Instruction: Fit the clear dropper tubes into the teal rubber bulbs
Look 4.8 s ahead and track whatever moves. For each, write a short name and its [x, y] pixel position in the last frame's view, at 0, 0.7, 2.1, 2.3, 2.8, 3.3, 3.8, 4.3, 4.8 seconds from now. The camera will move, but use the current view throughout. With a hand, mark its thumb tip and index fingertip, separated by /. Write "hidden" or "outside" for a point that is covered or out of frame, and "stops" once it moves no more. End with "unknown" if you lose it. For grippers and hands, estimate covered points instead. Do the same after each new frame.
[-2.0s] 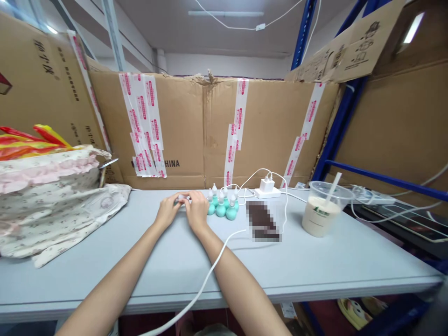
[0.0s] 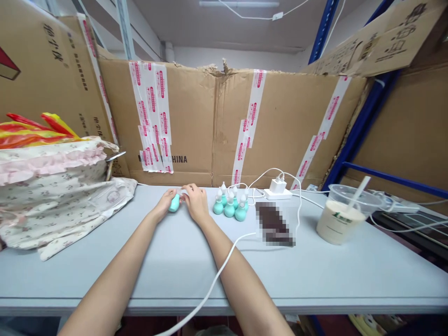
teal rubber bulb: [174, 203] [177, 209] [177, 206] [178, 209] [179, 208] [178, 205] [170, 198] [166, 196] [170, 197]
clear dropper tube: [181, 192] [184, 196] [184, 195] [183, 198] [184, 199] [182, 200] [170, 186] [167, 184] [172, 189]
left hand: [180, 189]/[179, 191] [186, 195]/[185, 201] [186, 195]/[184, 201] [186, 197]/[184, 204] [186, 197]/[185, 204] [184, 194]/[184, 201] [172, 183]/[177, 184] [168, 182]/[169, 185] [172, 188]/[176, 188]
right hand: [185, 194]/[183, 189] [184, 198]/[185, 197] [185, 198]/[186, 197] [185, 199]/[186, 200] [186, 199]/[186, 200] [199, 185]/[197, 186] [188, 195]/[187, 194] [182, 189]/[181, 190] [173, 190]/[173, 186]

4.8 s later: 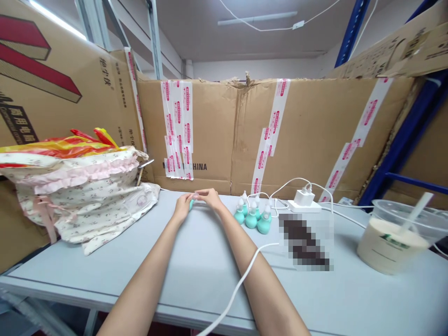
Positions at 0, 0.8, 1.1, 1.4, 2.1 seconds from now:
clear dropper tube: [193, 196] [193, 197] [202, 181] [194, 198] [194, 204]
left hand: [193, 195]/[197, 195] [192, 197]/[194, 196] [190, 197]/[188, 199] [186, 195]/[186, 193] [188, 203]/[185, 194]
right hand: [194, 197]/[194, 193] [194, 195]/[192, 193] [200, 184]/[199, 182] [196, 197]/[193, 193] [201, 200]/[201, 196]

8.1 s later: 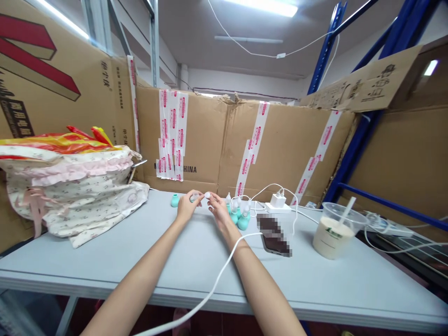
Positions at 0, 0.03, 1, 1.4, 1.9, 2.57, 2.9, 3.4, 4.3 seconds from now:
left hand: [204, 195]/[204, 196] [205, 196]/[205, 194] [201, 199]/[203, 194] [202, 202]/[204, 197] [204, 201]/[204, 196] [201, 202]/[204, 198] [197, 204]/[203, 200] stops

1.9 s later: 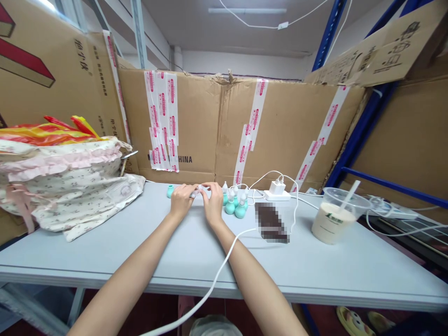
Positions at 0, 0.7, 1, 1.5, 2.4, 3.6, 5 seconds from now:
clear dropper tube with white tip: [197, 190] [198, 191] [198, 192] [200, 192] [201, 193] [173, 180] [169, 182]
left hand: [198, 191]/[199, 186] [195, 192]/[199, 188] [192, 194]/[198, 190] [191, 196]/[199, 191] [191, 196]/[199, 191] [178, 180]/[177, 179] [170, 181]/[168, 186]
right hand: [203, 189]/[203, 186] [201, 189]/[203, 187] [203, 190]/[202, 189] [203, 190]/[203, 190] [203, 189]/[203, 191] [205, 190]/[205, 191] [181, 195]/[180, 195]

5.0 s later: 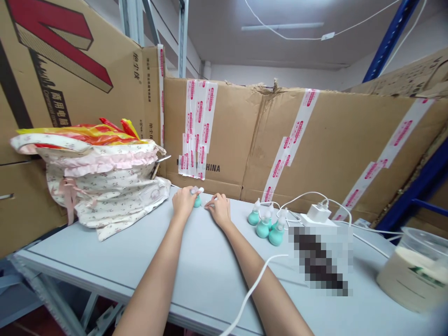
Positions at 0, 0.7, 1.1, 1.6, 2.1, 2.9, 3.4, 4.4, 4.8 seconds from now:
right hand: [207, 206]/[205, 206] [219, 200]/[217, 193] [217, 201]/[216, 202] [221, 196]/[221, 197] [210, 204]/[210, 205] [216, 202]/[214, 203] [219, 206]/[221, 203] [212, 206]/[211, 205] [214, 202]/[213, 199]

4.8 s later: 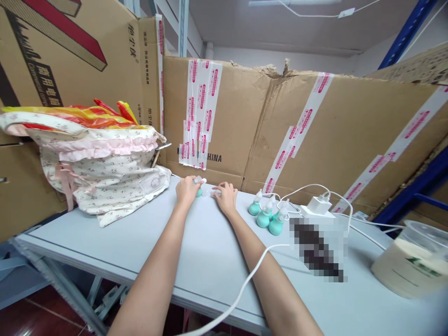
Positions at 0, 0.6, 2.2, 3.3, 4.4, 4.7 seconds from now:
teal rubber bulb: [199, 192] [199, 192] [201, 182] [205, 184] [204, 188] [205, 190]
clear dropper tube with white tip: [199, 180] [200, 182] [203, 174] [209, 177] [208, 178] [211, 180]
left hand: [203, 181]/[199, 187] [203, 182]/[199, 185] [206, 183]/[201, 174] [212, 184]/[208, 178] [212, 187]/[207, 180] [214, 187]/[211, 183]
right hand: [215, 192]/[214, 189] [218, 193]/[219, 193] [220, 200]/[221, 196] [219, 199]/[220, 198] [217, 199]/[219, 198] [220, 198]/[223, 194]

